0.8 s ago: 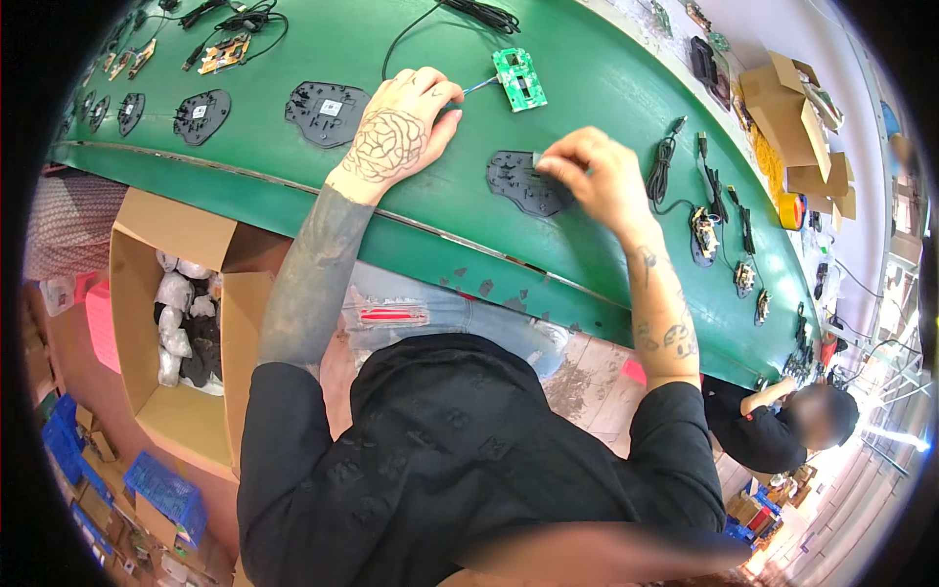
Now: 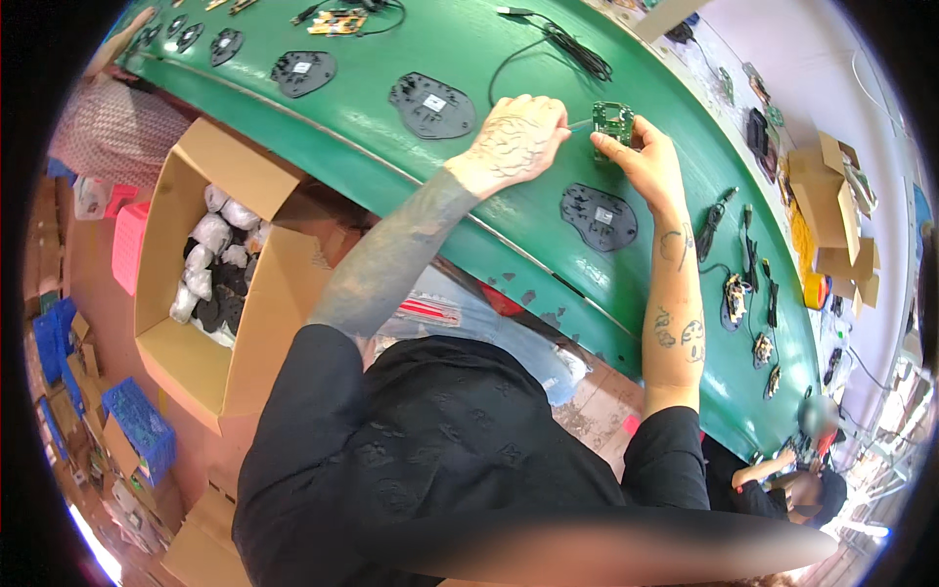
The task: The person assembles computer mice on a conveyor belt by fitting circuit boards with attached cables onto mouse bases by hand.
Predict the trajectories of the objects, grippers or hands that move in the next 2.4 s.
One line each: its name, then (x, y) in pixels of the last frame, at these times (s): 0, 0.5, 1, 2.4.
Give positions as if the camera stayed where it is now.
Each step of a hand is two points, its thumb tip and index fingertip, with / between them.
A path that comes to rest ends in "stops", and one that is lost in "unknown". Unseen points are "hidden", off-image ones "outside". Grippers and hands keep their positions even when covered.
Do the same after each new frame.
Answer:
green circuit board with attached black cable: (612, 126) (631, 183) (619, 173) (596, 218)
left hand: (563, 134)/(556, 124) (566, 197)/(552, 190) (554, 194)/(556, 182) (575, 235)/(583, 199)
right hand: (593, 142)/(606, 131) (621, 193)/(635, 165) (611, 181)/(631, 155) (612, 250)/(601, 232)

